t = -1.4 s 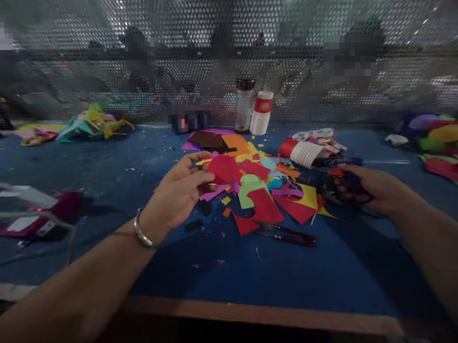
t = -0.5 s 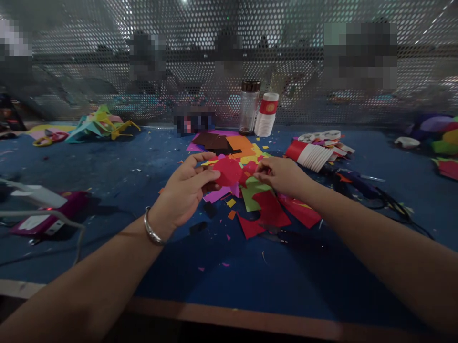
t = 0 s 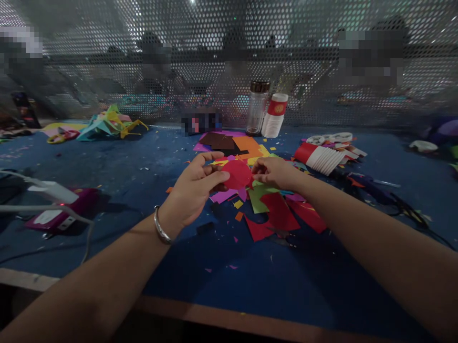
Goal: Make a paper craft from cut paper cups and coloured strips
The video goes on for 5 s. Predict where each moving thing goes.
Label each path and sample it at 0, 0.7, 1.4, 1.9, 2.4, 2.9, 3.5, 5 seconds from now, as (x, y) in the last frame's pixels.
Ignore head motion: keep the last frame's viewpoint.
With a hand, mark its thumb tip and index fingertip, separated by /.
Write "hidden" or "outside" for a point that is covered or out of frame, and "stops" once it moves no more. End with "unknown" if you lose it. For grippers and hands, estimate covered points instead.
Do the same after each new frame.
red paper circle: (237, 174) (242, 184) (255, 201) (255, 201) (255, 201) (255, 200) (257, 202) (260, 206)
small orange paper strip: hidden (272, 177) (276, 183) (274, 190) (272, 182) (272, 183) hidden hidden
left hand: (231, 174)/(223, 158) (240, 185)/(231, 165) (255, 202)/(247, 177) (255, 203)/(246, 177) (254, 203)/(245, 177) (254, 204)/(246, 177) (255, 204)/(246, 179) (259, 210)/(251, 181)
right hand: (255, 178)/(253, 177) (265, 176)/(265, 168) (275, 184)/(282, 184) (273, 187)/(278, 188) (273, 183)/(274, 187) (270, 183)/(273, 188) (270, 196)/(261, 195) (264, 194)/(264, 191)

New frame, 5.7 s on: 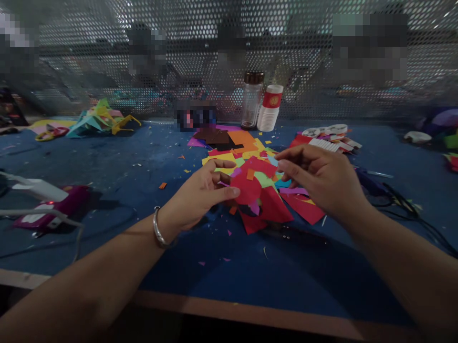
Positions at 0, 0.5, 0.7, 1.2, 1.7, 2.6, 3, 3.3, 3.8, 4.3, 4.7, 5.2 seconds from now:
red paper circle: (246, 188) (229, 166) (229, 166) (229, 165) (228, 166) (240, 182) stops
small orange paper strip: (250, 174) (229, 151) (228, 150) (229, 150) (228, 151) (242, 168) (242, 168) (242, 168) (242, 167) (244, 168) stops
small orange paper strip: (233, 210) (233, 210) (233, 210) (240, 206) (247, 201) (255, 184) hidden hidden hidden hidden hidden hidden
left hand: (244, 191)/(236, 167) (229, 171)/(213, 150) (229, 172)/(213, 151) (228, 172)/(213, 150) (228, 172)/(213, 152) (243, 186)/(230, 163) stops
right hand: (277, 163)/(275, 162) (246, 203)/(243, 204) (234, 211)/(234, 210) (234, 210)/(233, 213) (250, 202)/(254, 205) (251, 185)/(259, 184) (251, 186)/(260, 184) (252, 183)/(261, 183) (255, 182)/(262, 182) stops

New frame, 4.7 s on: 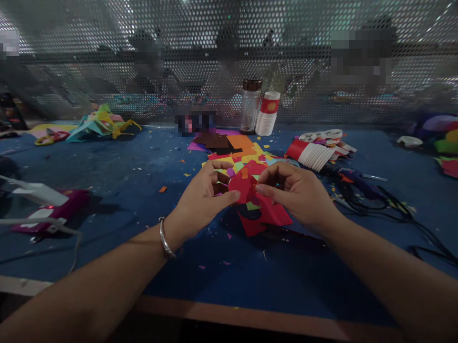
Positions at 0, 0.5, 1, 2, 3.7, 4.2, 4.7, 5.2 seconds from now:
red paper circle: (243, 188) (242, 187) (242, 187) (248, 212) (248, 192) (249, 194) (252, 195) (252, 199)
dark blue hot glue gun: (361, 183) (361, 183) (361, 183) (361, 183) (360, 180) (392, 169) (448, 149) (404, 149)
small orange paper strip: (245, 173) (245, 174) (246, 174) (245, 228) (242, 206) stops
small orange paper strip: hidden hidden hidden (262, 215) (261, 202) (262, 204) (263, 206) (261, 213)
left hand: (245, 195)/(233, 168) (242, 194)/(231, 167) (242, 193)/(230, 167) (252, 206)/(247, 178) (242, 197)/(236, 178) stops
right hand: (254, 188)/(260, 188) (256, 188)/(261, 185) (253, 188)/(259, 183) (247, 198)/(250, 193) (350, 181)/(357, 186) unknown

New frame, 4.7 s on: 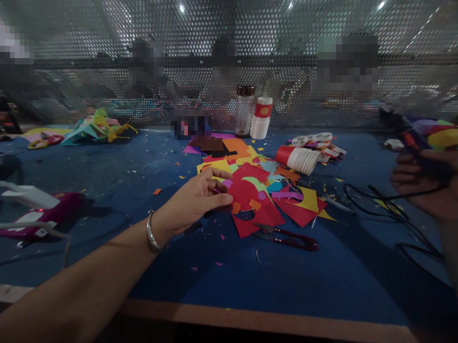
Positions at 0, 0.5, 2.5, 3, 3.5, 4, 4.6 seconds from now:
red paper circle: (243, 194) (244, 199) (248, 215) (248, 215) (247, 210) (245, 203) (243, 198)
dark blue hot glue gun: (421, 148) (381, 148) hidden hidden (307, 193) (310, 189) (311, 190)
small orange paper strip: (235, 208) (233, 208) (238, 217) (238, 217) (236, 216) (235, 209) (233, 206)
small orange paper strip: (255, 205) (252, 212) (254, 227) (254, 228) (251, 226) (253, 215) (251, 211)
left hand: (236, 199)/(231, 179) (235, 198)/(231, 177) (242, 207)/(240, 186) (241, 207)/(239, 186) (240, 207)/(236, 184) (236, 200)/(233, 179) (233, 198)/(228, 177)
right hand: (393, 148)/(412, 161) (373, 147)/(374, 164) unknown

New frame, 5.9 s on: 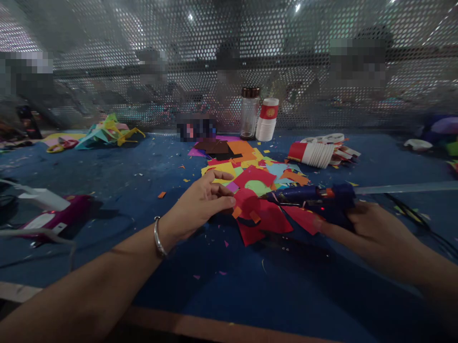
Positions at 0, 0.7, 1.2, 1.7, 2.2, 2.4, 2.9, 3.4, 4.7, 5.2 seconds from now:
red paper circle: (247, 204) (245, 203) (243, 194) (235, 188) (228, 184) (226, 183) (228, 191) (229, 189) (226, 184) (225, 181)
dark blue hot glue gun: (318, 198) (319, 201) (401, 161) (377, 177) (362, 187) stops
small orange paper strip: (237, 212) (235, 211) (232, 205) (225, 199) (214, 193) (212, 189) (215, 197) (214, 195) (212, 191) (211, 189)
small orange paper strip: (255, 217) (254, 215) (253, 204) (245, 199) (232, 197) (229, 196) (232, 205) (232, 204) (230, 198) (229, 196)
left hand: (238, 202)/(232, 181) (238, 202)/(232, 180) (234, 194)/(225, 174) (226, 189)/(220, 168) (216, 183)/(213, 162) (214, 180)/(212, 161) (220, 186)/(218, 167) (219, 185)/(217, 165) (215, 181)/(212, 161) (215, 179)/(212, 159)
right hand: (310, 216)/(327, 242) (310, 217)/(340, 247) (360, 170)/(377, 183) unknown

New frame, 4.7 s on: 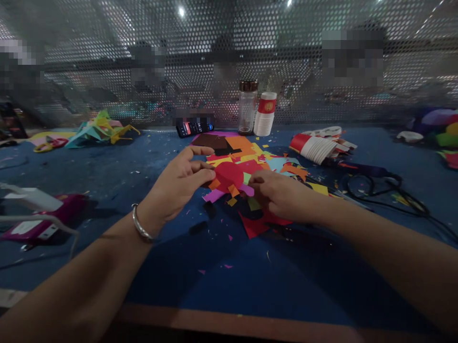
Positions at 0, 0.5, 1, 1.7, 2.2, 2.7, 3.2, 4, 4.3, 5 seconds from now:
red paper circle: (229, 176) (228, 174) (230, 175) (233, 178) (234, 179) (233, 177) (233, 179) (244, 210) (246, 218) (246, 225)
small orange paper strip: (215, 184) (213, 182) (215, 183) (218, 186) (220, 187) (218, 185) (218, 186) (228, 210) (230, 215) (231, 219)
small orange paper strip: (233, 191) (233, 189) (234, 189) (237, 192) (239, 193) (237, 191) (237, 192) (241, 226) (242, 233) (241, 241)
small black paper strip: hidden hidden hidden hidden hidden hidden (268, 186) (257, 207) (259, 211) (252, 208)
left hand: (219, 173)/(214, 154) (218, 171)/(213, 152) (220, 172)/(214, 153) (222, 175)/(218, 157) (224, 175)/(220, 157) (220, 174)/(217, 157) (221, 175)/(218, 157) (235, 203)/(238, 180) (237, 207)/(242, 185) (240, 213)/(247, 187)
right hand: (259, 197)/(254, 205) (254, 196)/(244, 195) (254, 198)/(246, 195) (255, 197)/(249, 196) (249, 197)/(250, 196) (248, 196)/(252, 199) (258, 191)/(256, 192) (259, 192)/(259, 194) (258, 202)/(256, 202) (255, 211)/(253, 212)

